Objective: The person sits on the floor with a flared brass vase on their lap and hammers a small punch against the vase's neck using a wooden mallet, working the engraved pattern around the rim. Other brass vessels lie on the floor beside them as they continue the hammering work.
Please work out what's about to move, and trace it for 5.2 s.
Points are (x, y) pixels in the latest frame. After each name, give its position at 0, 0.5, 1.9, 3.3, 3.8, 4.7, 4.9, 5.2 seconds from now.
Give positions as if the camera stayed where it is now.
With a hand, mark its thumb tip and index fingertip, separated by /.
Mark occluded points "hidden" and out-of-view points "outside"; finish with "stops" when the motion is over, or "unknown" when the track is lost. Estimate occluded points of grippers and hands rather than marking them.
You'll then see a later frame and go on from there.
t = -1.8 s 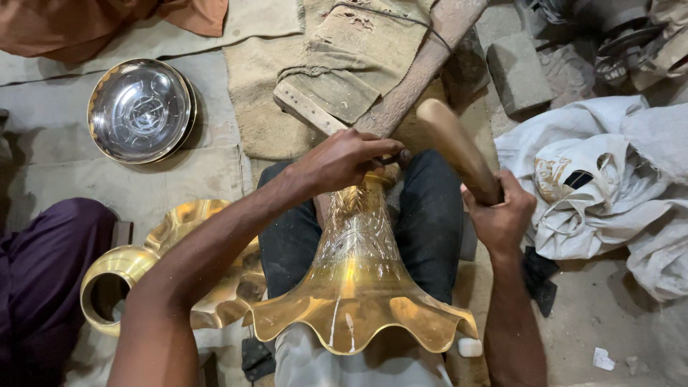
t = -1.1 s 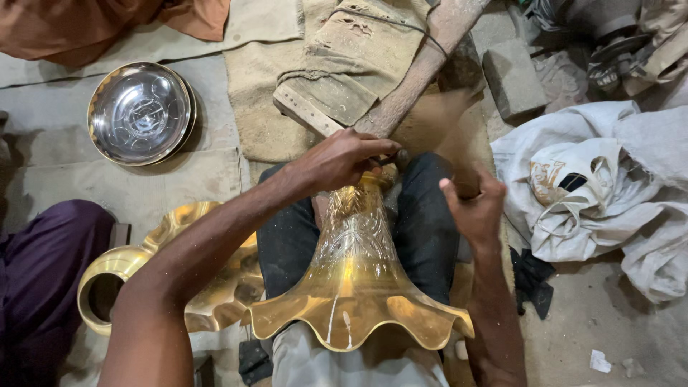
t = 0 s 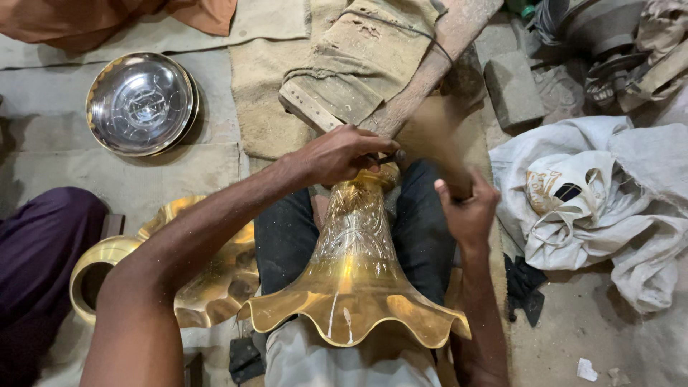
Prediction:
wooden mallet stick: (443, 151) (470, 157) (520, 178) (417, 151) (391, 149) (398, 144) (387, 150) (405, 137)
small metal punch: (388, 159) (390, 161) (398, 162) (363, 153) stops
left hand: (380, 160)/(399, 153) (378, 159)/(402, 154) (390, 159)/(396, 163) (360, 159)/(368, 147) (356, 156)/(369, 143) stops
right hand: (436, 183)/(447, 178) (433, 186)/(442, 188) (437, 190)/(451, 192) (438, 208)/(464, 168) (417, 202)/(438, 162) (417, 202)/(444, 166) (407, 205)/(429, 168) (409, 204)/(433, 167)

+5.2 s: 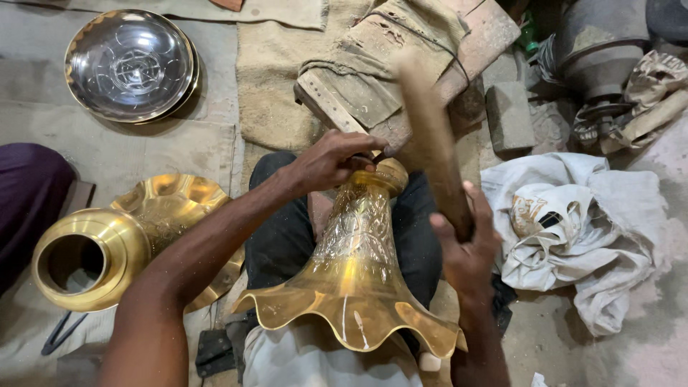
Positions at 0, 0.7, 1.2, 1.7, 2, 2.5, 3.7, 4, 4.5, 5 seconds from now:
wooden mallet stick: (435, 148) (412, 164) (420, 162) (453, 158) (519, 149) (426, 158) (377, 145) (364, 124) (388, 138) (383, 152)
small metal punch: (380, 157) (377, 160) (382, 158) (385, 159) (390, 158) (371, 154) (347, 156) stops
left hand: (368, 159)/(389, 149) (374, 159)/(390, 156) (368, 160)/(391, 156) (369, 156)/(392, 155) (378, 161)/(400, 151) (367, 158)/(378, 144) (352, 156)/(358, 143) (347, 154)/(354, 137) (351, 160)/(358, 147) (345, 151)/(358, 150)
right hand: (430, 214)/(458, 181) (434, 218)/(460, 187) (429, 218)/(456, 187) (436, 219)/(461, 191) (461, 218)/(475, 204) (445, 215)/(473, 181) (418, 191)/(422, 148) (406, 184)/(418, 136) (422, 199)/(443, 155) (414, 212)/(434, 172)

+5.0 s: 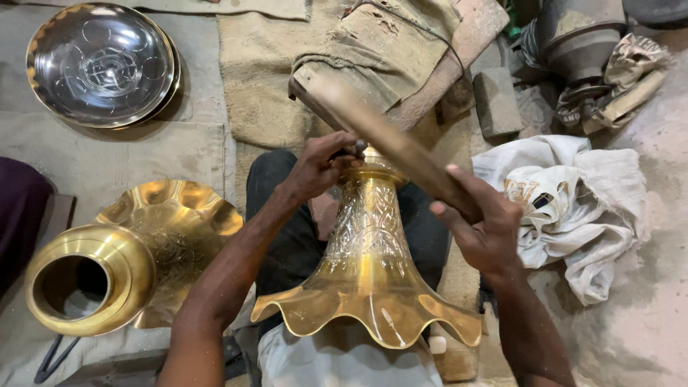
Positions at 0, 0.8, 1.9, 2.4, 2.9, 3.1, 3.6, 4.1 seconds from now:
wooden mallet stick: (398, 147) (409, 139) (405, 144) (421, 136) (411, 151) (403, 154) (396, 147) (371, 151)
small metal punch: (359, 149) (355, 150) (359, 150) (363, 149) (367, 149) (367, 152) (341, 150) (341, 158)
left hand: (352, 147)/(367, 146) (355, 154)/(368, 144) (359, 157)/(371, 145) (355, 158)/(370, 143) (362, 152)/(380, 140) (363, 156)/(375, 147) (344, 155)/(345, 129) (352, 159)/(349, 152)
right hand: (432, 205)/(452, 165) (430, 207)/(453, 165) (429, 205)/(446, 165) (431, 205)/(449, 167) (440, 204)/(454, 170) (441, 202)/(454, 171) (434, 196)/(450, 151) (416, 192)/(414, 147)

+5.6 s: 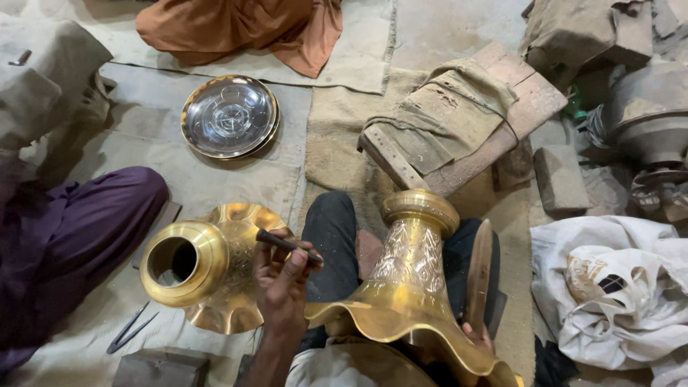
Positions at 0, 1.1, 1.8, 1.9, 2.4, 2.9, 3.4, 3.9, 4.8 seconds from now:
wooden mallet stick: (478, 282) (560, 238) (480, 212) (532, 214) (482, 212) (487, 212) (544, 218) (478, 214) (492, 210)
small metal punch: (289, 246) (443, 197) (445, 203) (451, 203) (447, 204) (447, 206) (452, 205) (449, 206) (443, 200)
left hand: (298, 254)/(285, 234) (434, 203)/(457, 190) (442, 209)/(464, 198) (442, 207)/(466, 199) (442, 208)/(461, 203) (439, 212)/(451, 206) (438, 206)/(462, 204) (439, 203)/(463, 202) (433, 205)/(453, 195)
right hand: (450, 316)/(446, 315) (514, 267)/(538, 265) (499, 238)/(510, 230) (499, 233)/(511, 227) (493, 233)/(506, 235) (492, 237)/(506, 239) (489, 234)/(501, 242) (485, 236)/(497, 248) (488, 237)/(508, 235)

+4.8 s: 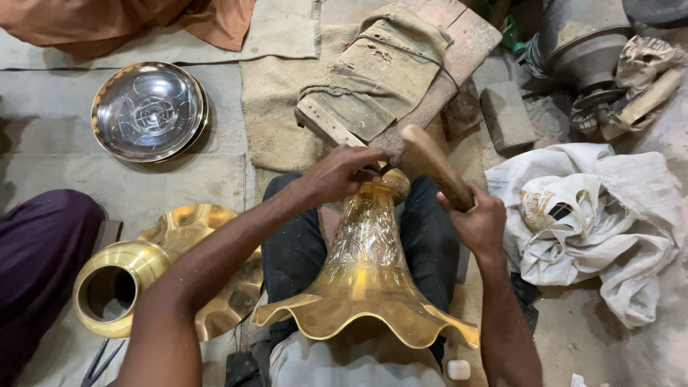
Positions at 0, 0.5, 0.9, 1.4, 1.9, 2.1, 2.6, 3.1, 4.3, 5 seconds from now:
wooden mallet stick: (439, 168) (425, 170) (454, 161) (438, 165) (482, 166) (478, 170) (469, 183) (410, 156) (403, 160) (393, 160)
small metal punch: (387, 168) (383, 170) (396, 169) (396, 169) (401, 168) (401, 167) (361, 158) (371, 163) stops
left hand: (379, 175)/(396, 161) (376, 174)/(390, 162) (387, 176)/(409, 167) (389, 174)/(408, 162) (387, 176)/(411, 160) (392, 174)/(413, 160) (362, 173)/(369, 149) (369, 172)/(377, 157) (363, 169)/(377, 156) (357, 169)/(376, 156)
right hand: (438, 196)/(457, 190) (447, 191)/(462, 181) (449, 187)/(471, 187) (441, 195)/(459, 193) (438, 197)/(455, 189) (440, 202)/(458, 198) (438, 220)/(452, 220) (437, 210)/(459, 168) (428, 209)/(444, 172) (419, 207)/(434, 174)

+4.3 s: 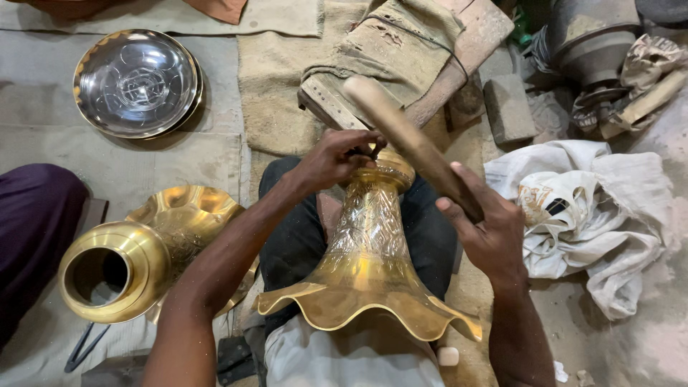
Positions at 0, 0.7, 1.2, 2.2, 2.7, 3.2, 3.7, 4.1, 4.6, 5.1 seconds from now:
wooden mallet stick: (416, 149) (406, 148) (407, 152) (413, 156) (414, 157) (416, 160) (424, 166) (431, 170) (460, 155) (435, 157)
left hand: (371, 156)/(386, 144) (364, 156)/(385, 144) (371, 158)/(388, 145) (373, 161)/(388, 151) (374, 162)/(389, 153) (374, 161)/(392, 151) (374, 156)/(392, 148) (378, 155)/(393, 134) (378, 161)/(401, 151) (363, 155)/(371, 138)
right hand: (439, 201)/(458, 163) (431, 199)/(448, 165) (432, 204)/(450, 169) (433, 210)/(453, 177) (431, 212)/(453, 178) (432, 212)/(451, 181) (434, 217)/(456, 184) (437, 225)/(466, 194) (453, 219)/(481, 188) (447, 216)/(472, 183)

